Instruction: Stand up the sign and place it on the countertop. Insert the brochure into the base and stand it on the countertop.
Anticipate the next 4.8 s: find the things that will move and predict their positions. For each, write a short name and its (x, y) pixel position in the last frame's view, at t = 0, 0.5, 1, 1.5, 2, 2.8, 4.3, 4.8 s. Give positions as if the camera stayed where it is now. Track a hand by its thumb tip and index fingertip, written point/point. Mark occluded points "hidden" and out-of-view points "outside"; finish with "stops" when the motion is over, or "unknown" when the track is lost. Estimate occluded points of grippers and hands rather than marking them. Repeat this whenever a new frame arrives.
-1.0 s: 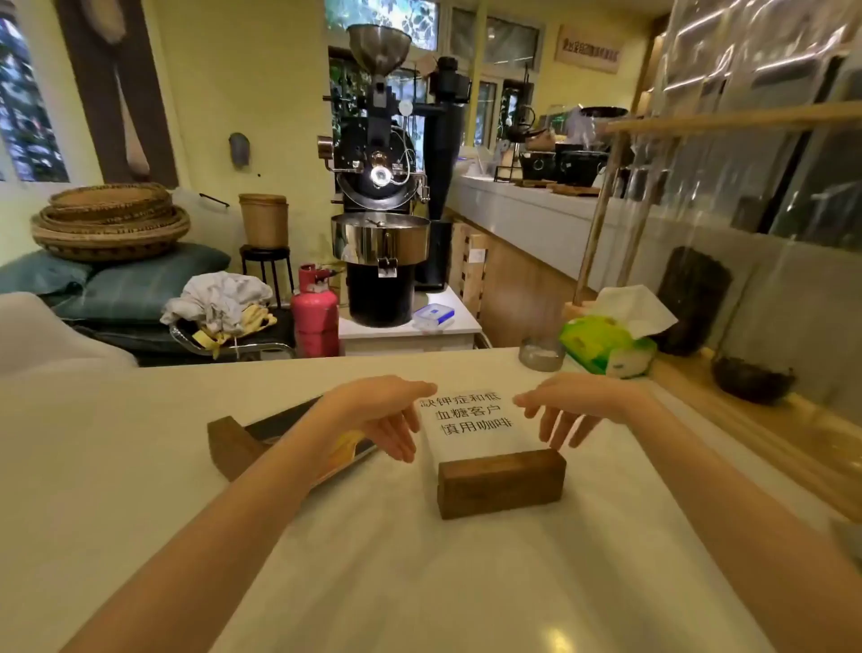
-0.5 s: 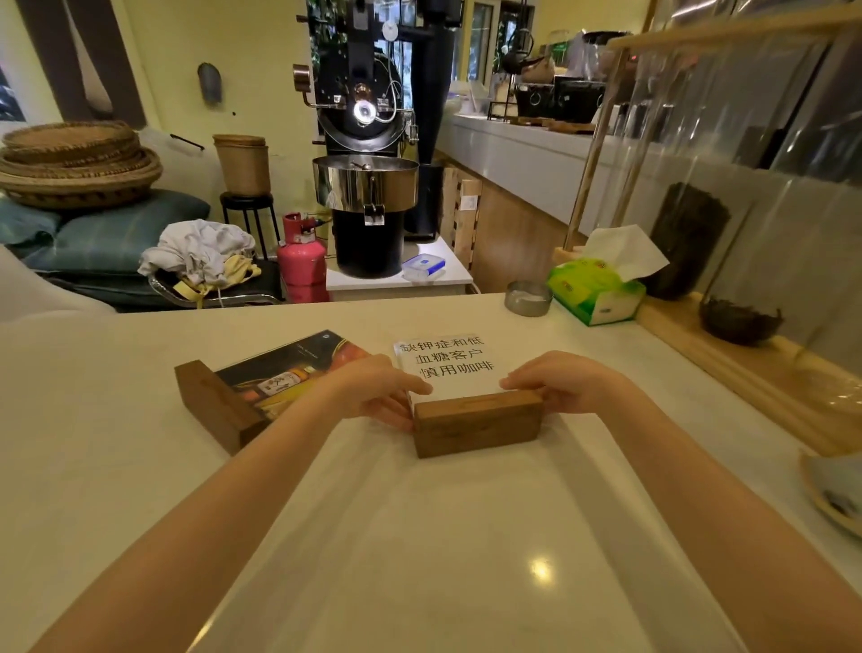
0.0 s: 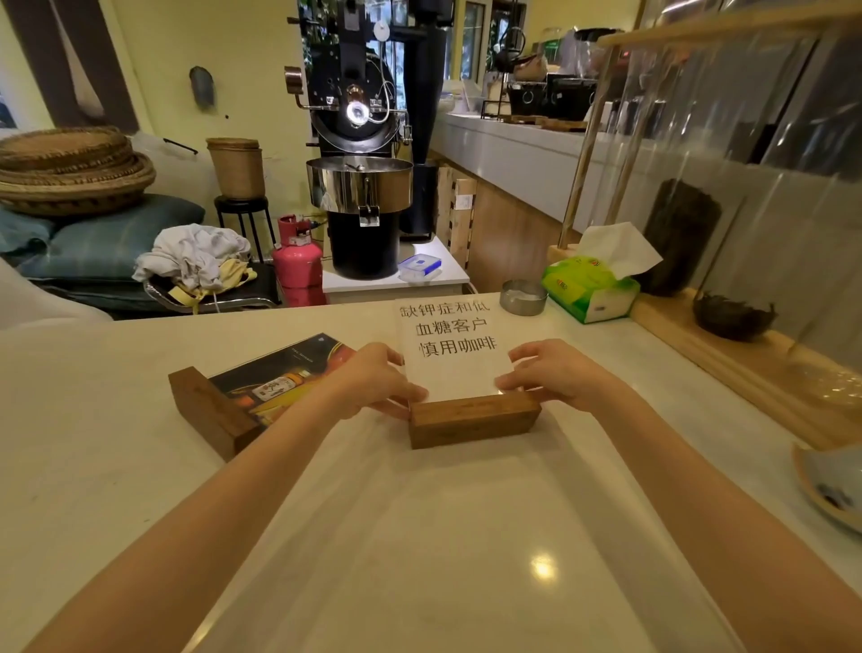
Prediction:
white text sign with wooden base: (459, 370) (474, 332) (482, 351) (473, 352) stops
black and orange brochure with wooden base: (269, 388) (269, 388) (269, 388) (269, 388) (269, 388) (272, 372) (300, 355) (301, 352)
left hand: (427, 395)/(412, 365) (432, 372)/(421, 330) (432, 384)/(420, 347) (367, 311)/(372, 319) (252, 343)/(253, 347) (262, 359)/(264, 352) (299, 380)/(267, 325) (309, 379)/(271, 320)
right hand: (491, 383)/(501, 360) (501, 370)/(520, 343) (508, 385)/(524, 357) (463, 346)/(462, 347) (312, 397)/(310, 425) (285, 399)/(305, 391) (378, 413)/(382, 383) (526, 383)/(548, 354)

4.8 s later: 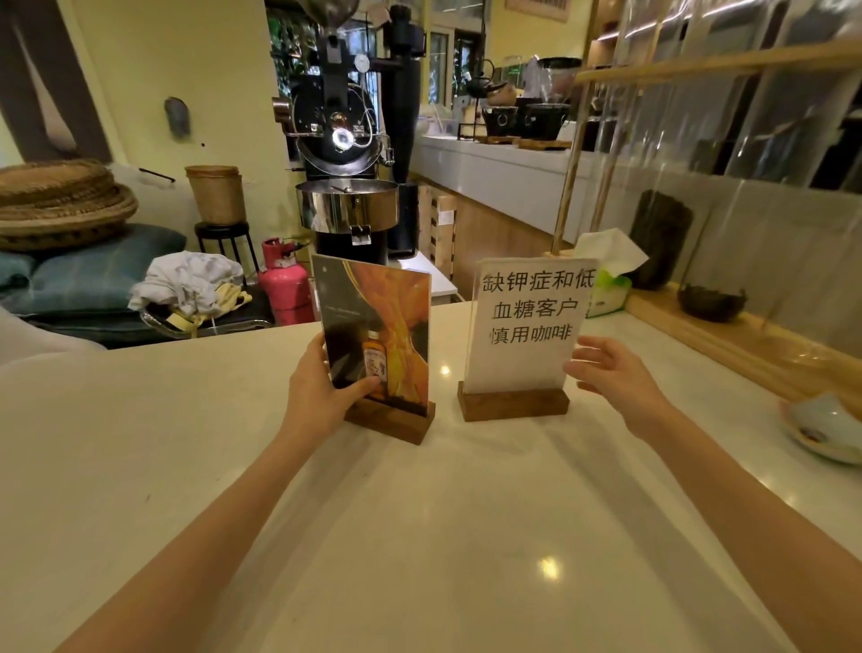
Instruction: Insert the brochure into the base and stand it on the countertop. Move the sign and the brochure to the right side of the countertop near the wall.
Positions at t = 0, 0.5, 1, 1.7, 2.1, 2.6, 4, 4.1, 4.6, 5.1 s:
white text sign with wooden base: (527, 341) (541, 340) (650, 330) (743, 325) (764, 328) (762, 333) stops
black and orange brochure with wooden base: (377, 350) (402, 338) (521, 309) (633, 291) (665, 287) (674, 286) (683, 283) (684, 281) stops
left hand: (380, 375)/(339, 326) (404, 361)/(366, 317) (521, 333)/(484, 292) (628, 312)/(599, 279) (661, 308)/(634, 274) (675, 310)/(645, 275) (708, 359)/(693, 340) (707, 353)/(694, 341) (699, 348)/(693, 338) (691, 355)/(685, 346)
right hand: (562, 365)/(575, 340) (561, 368)/(552, 339) (666, 362)/(658, 332) (764, 356)/(764, 336) (783, 355)/(799, 327) (785, 353)/(802, 334) (811, 284)/(823, 262) (822, 224)/(846, 196) (719, 230)/(733, 241) (725, 230)/(742, 239)

